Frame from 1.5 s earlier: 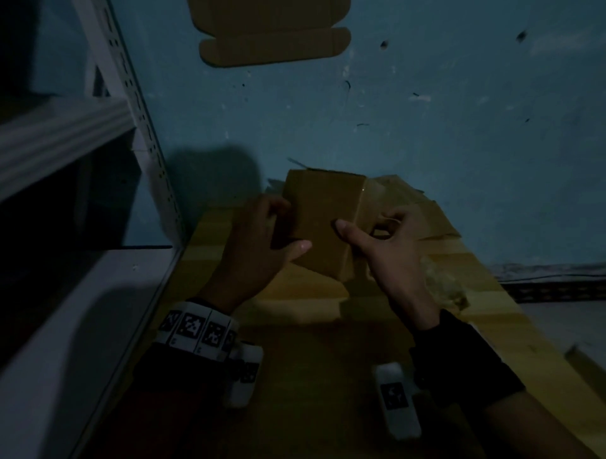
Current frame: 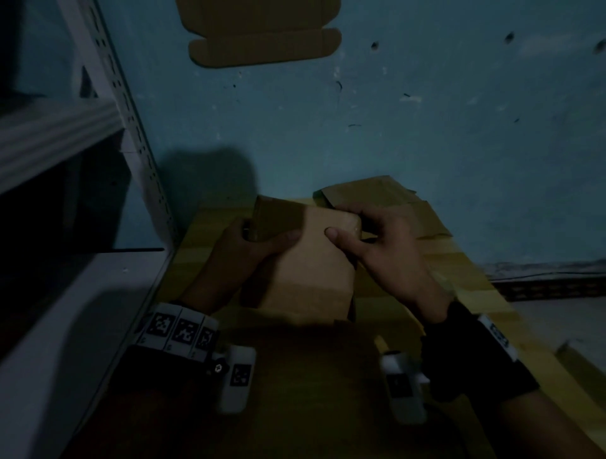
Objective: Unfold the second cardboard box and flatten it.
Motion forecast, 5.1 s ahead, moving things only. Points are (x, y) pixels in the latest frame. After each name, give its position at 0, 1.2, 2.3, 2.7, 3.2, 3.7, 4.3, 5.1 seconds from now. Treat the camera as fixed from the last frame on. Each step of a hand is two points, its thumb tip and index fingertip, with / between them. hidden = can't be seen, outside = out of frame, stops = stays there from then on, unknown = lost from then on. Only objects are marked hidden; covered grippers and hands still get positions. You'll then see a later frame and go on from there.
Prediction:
left hand: (300, 231)/(276, 223) (298, 234)/(283, 228) (297, 235)/(285, 236) (302, 236)/(286, 237) (303, 240)/(288, 241) (296, 237)/(285, 237) (295, 240)/(285, 230) (299, 233)/(279, 219)
right hand: (331, 227)/(336, 207) (330, 231)/(334, 214) (340, 213)/(331, 230) (342, 224)/(334, 227) (351, 220)/(343, 239) (333, 251)/(334, 225) (357, 225)/(339, 222) (346, 230)/(350, 230)

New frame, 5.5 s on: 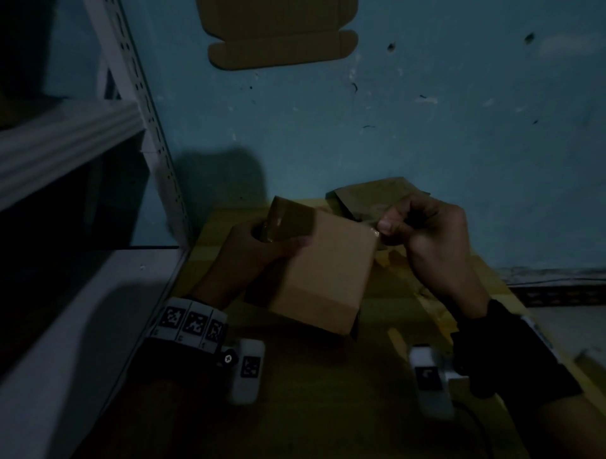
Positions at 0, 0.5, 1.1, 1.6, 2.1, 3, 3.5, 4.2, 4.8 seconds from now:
small brown cardboard box: (315, 265) (317, 262) (315, 263) (306, 246) (306, 240) (316, 255) (306, 253) (316, 263) (323, 277)
clear packing tape strip: (375, 232) (366, 224) (355, 220) (344, 245) (344, 242) (365, 219) (351, 222) (373, 215) (384, 210)
left hand: (308, 242)/(296, 229) (328, 242)/(282, 201) (332, 267)/(275, 184) (293, 228)/(293, 206) (295, 212)/(309, 212) (306, 219)/(320, 225) (290, 216)/(306, 231) (316, 220)/(320, 233) (313, 236)/(327, 242)
right hand: (379, 223)/(386, 228) (375, 213)/(378, 220) (373, 206)/(368, 210) (396, 200)/(387, 185) (345, 292)/(345, 218) (373, 203)/(379, 203) (350, 235)/(361, 202) (363, 215)/(382, 216) (408, 181)/(415, 190)

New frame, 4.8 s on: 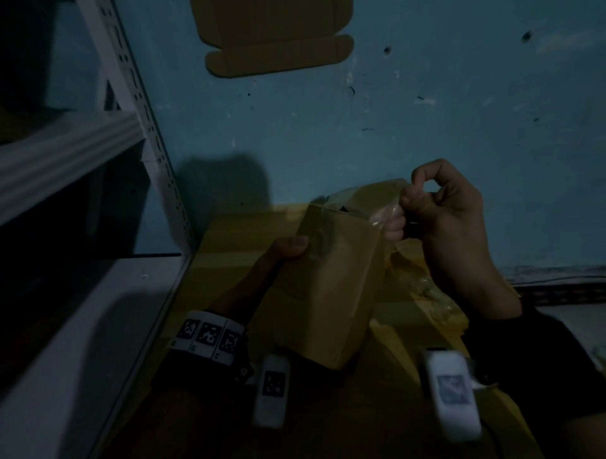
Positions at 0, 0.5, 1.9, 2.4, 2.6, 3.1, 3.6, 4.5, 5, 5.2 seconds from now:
small brown cardboard box: (324, 284) (322, 271) (292, 217) (317, 254) (314, 257) (311, 243) (316, 247) (321, 246) (321, 249) (323, 252)
clear packing tape strip: (384, 214) (371, 216) (342, 231) (353, 207) (334, 190) (323, 155) (343, 159) (345, 168) (349, 171) (358, 175)
left hand: (312, 243)/(328, 248) (323, 266)/(289, 198) (316, 271)/(238, 160) (335, 261)/(251, 183) (319, 243)/(267, 199) (310, 228)/(288, 206) (319, 229)/(289, 199) (332, 253)/(261, 197) (333, 255)/(269, 198) (333, 261)/(285, 200)
right hand: (408, 185)/(415, 193) (416, 183)/(410, 182) (365, 225)/(362, 222) (408, 204)/(367, 194) (450, 177)/(370, 181) (362, 207)/(385, 190) (317, 245)/(356, 209) (333, 234)/(350, 224) (339, 238)/(344, 240) (350, 230)/(356, 232)

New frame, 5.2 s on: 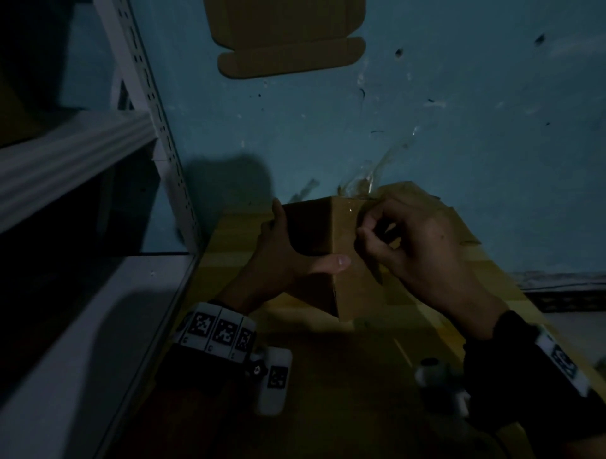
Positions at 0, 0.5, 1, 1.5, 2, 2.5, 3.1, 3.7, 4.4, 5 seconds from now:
small brown cardboard box: (332, 254) (330, 253) (336, 261) (336, 267) (329, 278) (330, 250) (339, 234) (350, 232) (332, 241) (341, 247)
clear packing tape strip: (370, 177) (365, 176) (374, 182) (371, 190) (363, 218) (359, 205) (372, 213) (390, 212) (378, 231) (373, 238)
left hand: (343, 262)/(295, 201) (339, 262)/(289, 202) (341, 270)/(297, 201) (342, 280)/(306, 193) (317, 302)/(309, 193) (370, 272)/(320, 172) (353, 279)/(340, 210) (331, 278)/(321, 209) (312, 280)/(313, 213) (336, 286)/(333, 217)
right hand: (361, 232)/(367, 234) (368, 210)/(366, 222) (361, 224)/(371, 229) (380, 210)/(384, 223) (392, 210)/(394, 221) (382, 199)/(380, 206) (336, 242)/(378, 225) (410, 202)/(424, 212) (413, 186)/(437, 164) (355, 263)/(379, 246)

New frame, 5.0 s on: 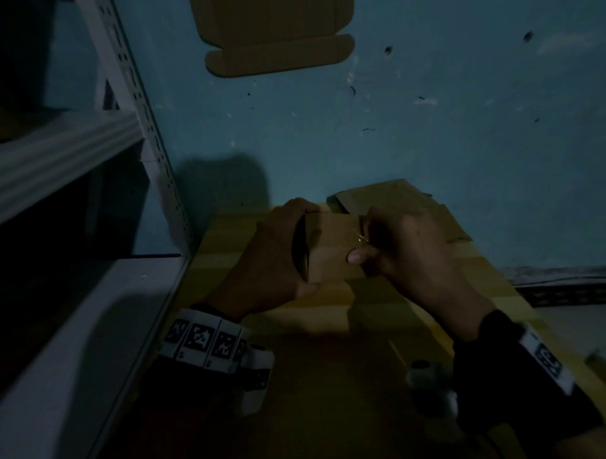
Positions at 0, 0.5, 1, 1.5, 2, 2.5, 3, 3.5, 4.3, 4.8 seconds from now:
small brown cardboard box: (331, 246) (330, 228) (330, 231) (319, 227) (302, 226) (304, 261) (291, 277) (290, 285) (297, 291) (301, 291)
clear packing tape strip: (364, 237) (398, 230) (398, 236) (384, 227) (384, 231) (366, 224) (360, 269) (362, 289) (370, 301) (366, 290)
left hand: (327, 286)/(323, 216) (304, 277)/(292, 206) (313, 281)/(297, 206) (297, 279)/(284, 208) (288, 284)/(272, 204) (286, 232)/(281, 195) (269, 207)/(278, 205) (272, 214)/(278, 213) (280, 219)/(287, 235) (277, 213)/(290, 230)
right hand: (346, 262)/(370, 245) (395, 209)/(396, 225) (368, 220)/(401, 244) (395, 210)/(413, 230) (390, 213)/(405, 229) (391, 191)/(394, 169) (354, 251)/(350, 243) (363, 263)/(357, 255) (361, 269)/(362, 258) (362, 254)/(361, 251)

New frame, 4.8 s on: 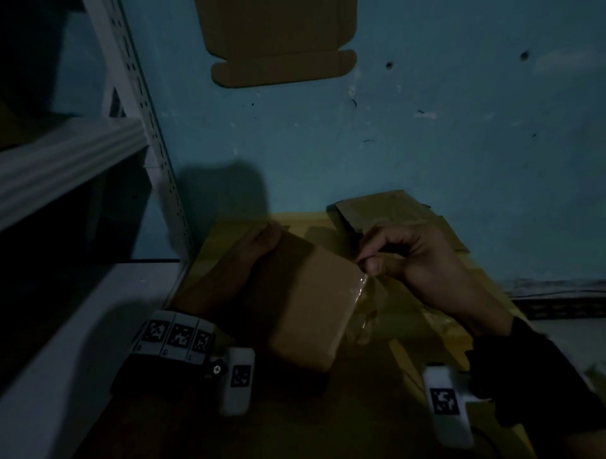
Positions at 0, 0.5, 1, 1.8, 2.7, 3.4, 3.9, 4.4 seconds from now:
small brown cardboard box: (300, 300) (304, 304) (292, 299) (306, 310) stops
clear packing tape strip: (365, 301) (368, 311) (360, 299) (377, 308) (376, 302) (370, 295) (370, 297) (366, 299)
left hand: (277, 223)/(290, 239) (280, 231)/(291, 240) (273, 223)/(287, 241) (297, 234)/(299, 255) (294, 234)/(295, 256) (282, 229)/(291, 250) (288, 225)/(291, 249) (291, 231)/(291, 256)
right hand: (361, 265)/(360, 261) (363, 270)/(360, 281) (358, 263)/(354, 233) (365, 291)/(376, 276) (368, 297)/(391, 274) (361, 274)/(365, 253) (360, 277)/(386, 260) (364, 288)/(392, 271)

